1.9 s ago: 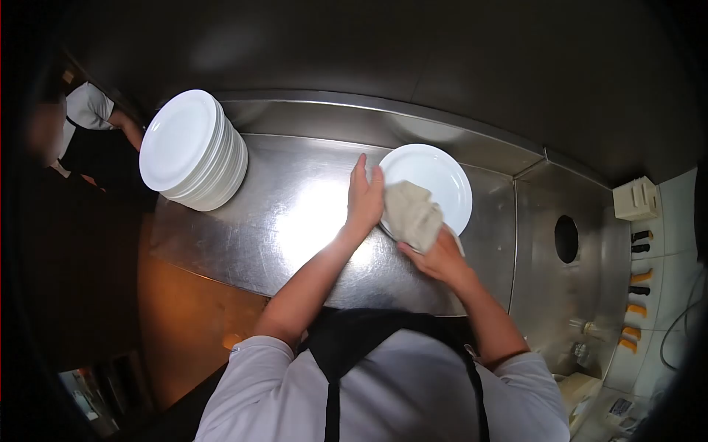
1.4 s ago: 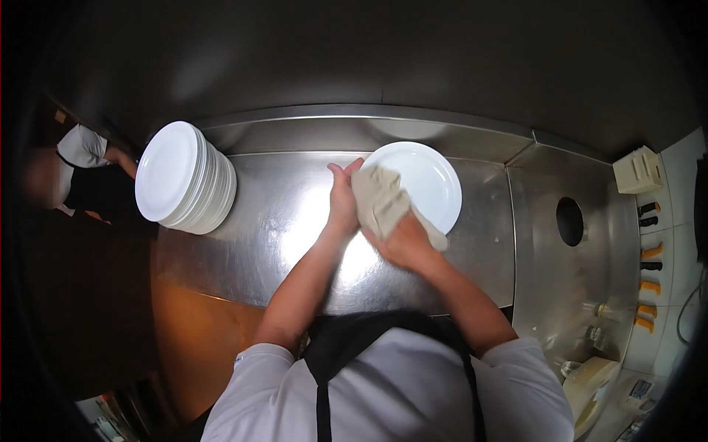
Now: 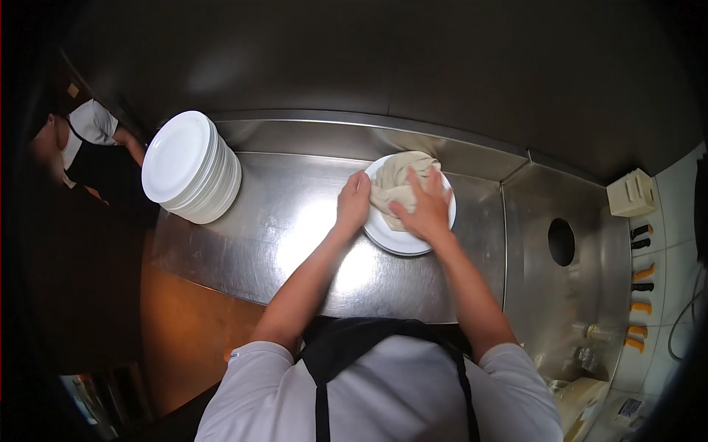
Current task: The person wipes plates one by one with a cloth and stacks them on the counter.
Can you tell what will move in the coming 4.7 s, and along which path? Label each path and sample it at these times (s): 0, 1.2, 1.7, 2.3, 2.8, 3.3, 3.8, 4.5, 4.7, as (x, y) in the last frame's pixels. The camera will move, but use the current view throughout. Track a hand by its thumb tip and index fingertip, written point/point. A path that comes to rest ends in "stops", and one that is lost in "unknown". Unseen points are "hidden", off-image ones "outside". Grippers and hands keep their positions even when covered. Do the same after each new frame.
beige cloth: (400, 183) (443, 191) (462, 191) (340, 176) (420, 174) (386, 200) (257, 220) (431, 194) (433, 196)
white plate: (407, 202) (411, 203) (409, 193) (350, 243) (334, 172) (318, 173) (308, 245) (156, 185) (167, 168)
left hand: (365, 176)/(363, 174) (381, 176)/(373, 164) (380, 143)/(373, 154) (346, 167)/(376, 188) (291, 124)/(279, 120) (263, 206)/(260, 186) (288, 232)/(285, 207) (146, 212)/(139, 204) (154, 197)/(145, 192)
right hand: (395, 205)/(415, 172) (442, 206)/(456, 182) (465, 202)/(482, 165) (361, 210)/(369, 157) (384, 188)/(391, 175) (349, 200)/(360, 175) (279, 223)/(261, 198) (421, 200)/(431, 178) (424, 201)/(433, 180)

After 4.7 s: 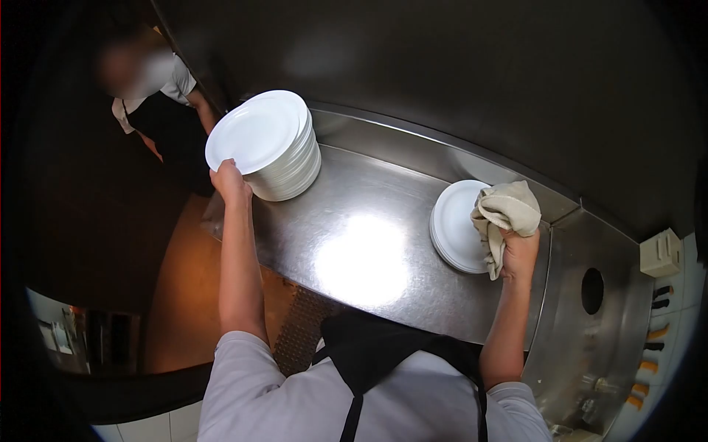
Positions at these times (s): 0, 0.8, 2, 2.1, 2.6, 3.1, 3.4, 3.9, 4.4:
beige cloth: (506, 215) (444, 226) (512, 227) (529, 228) (522, 227) (510, 220) (494, 230) (484, 173) (529, 182)
white plate: (471, 225) (471, 225) (477, 221) (479, 220) (444, 202) (435, 200) (447, 172) (412, 227) (297, 159)
left hand: (231, 160)/(221, 153) (423, 195)/(416, 186) (471, 190)/(453, 181) (473, 188)/(455, 183) (423, 174)/(418, 178) (403, 169)/(391, 168) (423, 200)/(391, 170) (391, 217)/(393, 198) (255, 177)/(248, 160)
right hand: (499, 218)/(506, 203) (443, 256)/(448, 232) (514, 232)/(525, 214) (529, 228)/(536, 213) (528, 236)/(501, 212) (479, 213)/(471, 210) (488, 200)/(483, 192) (435, 219)/(449, 180) (508, 187)/(518, 171)

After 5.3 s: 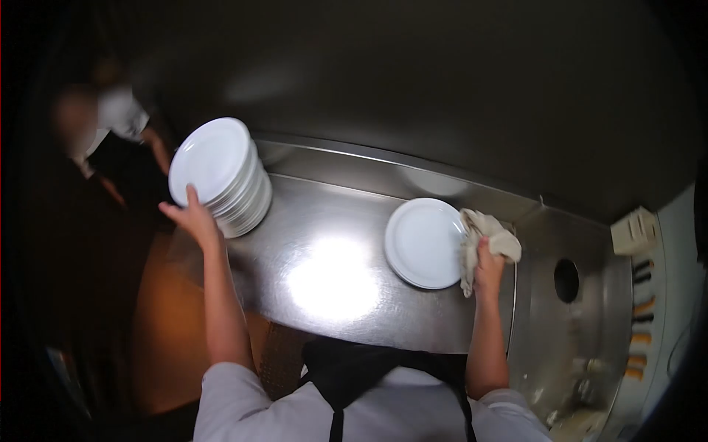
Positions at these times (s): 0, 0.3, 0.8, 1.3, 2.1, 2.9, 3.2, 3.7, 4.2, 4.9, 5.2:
beige cloth: (487, 241) (459, 212) (419, 203) (412, 207) (458, 240) (433, 223) (454, 230) (419, 257) (467, 230) (457, 172) (451, 214)
white plate: (428, 242) (428, 242) (428, 242) (428, 242) (428, 242) (428, 242) (428, 242) (438, 238) (436, 236) (433, 247) (392, 257)
left hand: (188, 188)/(160, 202) (386, 261)/(371, 239) (414, 267)/(398, 235) (414, 267)/(400, 233) (410, 242)/(410, 215) (417, 231)/(419, 222) (390, 218)/(388, 211) (403, 217)/(399, 216) (413, 217)/(404, 208) (403, 209)/(401, 216) (365, 218)/(357, 228)
right hand: (481, 238)/(482, 231) (436, 228)/(453, 215) (406, 228)/(416, 218) (410, 229)/(418, 206) (419, 248)/(423, 228) (413, 242)/(436, 208) (439, 253)/(455, 222) (419, 283)/(423, 250) (462, 242)/(483, 220) (456, 242)/(435, 232) (428, 259)/(437, 235)

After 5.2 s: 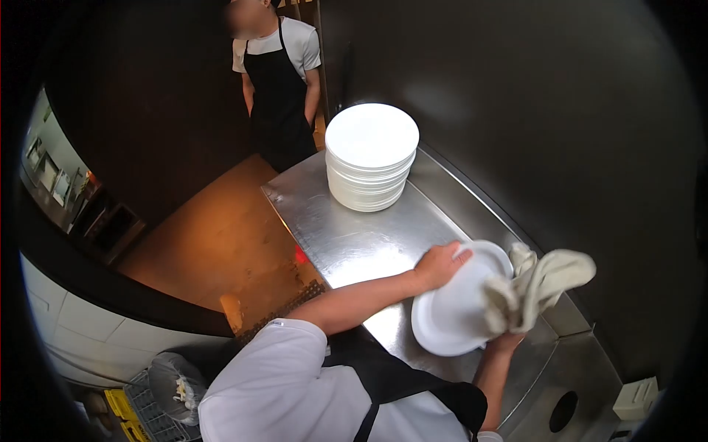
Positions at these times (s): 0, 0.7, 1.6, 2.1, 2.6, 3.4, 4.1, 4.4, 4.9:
beige cloth: (533, 285) (439, 302) (526, 287) (525, 275) (516, 254) (527, 300) (484, 275) (479, 329) (472, 324)
white plate: (462, 298) (436, 245) (510, 234) (464, 264) (435, 272) (356, 133) (372, 130) stops
left hand: (469, 252)/(455, 257) (461, 248)/(461, 264) (501, 234)/(489, 202) (458, 250)/(467, 236) (431, 246)/(437, 216) (327, 142)/(322, 130) (454, 274)/(457, 279) (466, 259)/(467, 267) (483, 270)/(475, 268)
right hand: (496, 310)/(513, 296) (409, 305)/(432, 285) (524, 274)/(523, 269) (491, 283)/(504, 267) (487, 258)/(511, 235) (526, 286)/(553, 280) (468, 278)/(491, 264) (475, 326)/(486, 309) (468, 330)/(482, 308)

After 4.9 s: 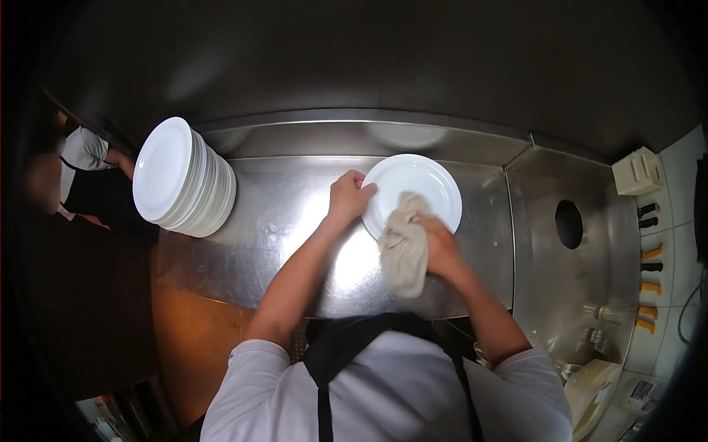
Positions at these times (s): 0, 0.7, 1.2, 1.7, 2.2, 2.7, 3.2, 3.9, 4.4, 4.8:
beige cloth: (404, 245) (412, 194) (442, 127) (429, 126) (417, 159) (405, 191) (385, 178) (408, 156) (413, 192) (416, 198)
white plate: (412, 202) (413, 198) (400, 211) (388, 212) (379, 215) (347, 127) (310, 224) (184, 219) (146, 196) (161, 168)
left hand: (371, 182)/(362, 185) (380, 175)/(380, 170) (355, 192)/(352, 183) (343, 197)/(343, 191) (327, 202)/(324, 195) (258, 205)/(231, 172) (256, 260)/(250, 234) (153, 249)/(151, 235) (133, 227)/(131, 220) (147, 205)/(142, 200)
right hand: (404, 254)/(400, 222) (393, 211)/(410, 172) (448, 150)/(434, 123) (423, 172)/(393, 162) (379, 211)/(364, 199) (393, 174)/(387, 161) (351, 212)/(354, 185) (409, 162)/(413, 139) (414, 187)/(419, 167) (424, 190)/(423, 174)

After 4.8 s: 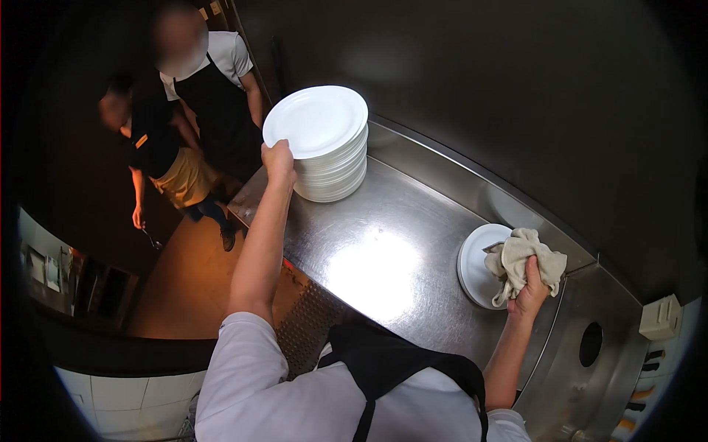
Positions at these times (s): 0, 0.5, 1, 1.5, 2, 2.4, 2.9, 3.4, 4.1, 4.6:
beige cloth: (524, 261) (528, 270) (530, 266) (531, 267) (479, 193) (445, 186) (437, 191) (421, 211) (405, 278) (433, 297)
white plate: (314, 122) (299, 114) stops
white plate: (494, 264) (494, 264) (463, 250) (461, 235) (441, 201) (430, 189) (429, 185) (443, 195) (418, 199) (429, 212)
left hand: (285, 141)/(278, 133) (354, 174)/(345, 166) (439, 234)/(429, 216) (440, 209)/(440, 206) (415, 182)/(421, 179) (397, 179)/(403, 171) (399, 177)/(404, 162) (407, 174)/(415, 168) (378, 177)/(380, 175) (387, 187)/(389, 185)
right hand: (534, 257)/(535, 247) (534, 263)/(536, 254) (542, 262)/(545, 253) (515, 260)/(529, 255) (453, 215)/(470, 192) (420, 205)/(439, 180) (418, 197)/(432, 180) (401, 227)/(423, 202) (434, 246)/(419, 229) (470, 265)/(465, 243)

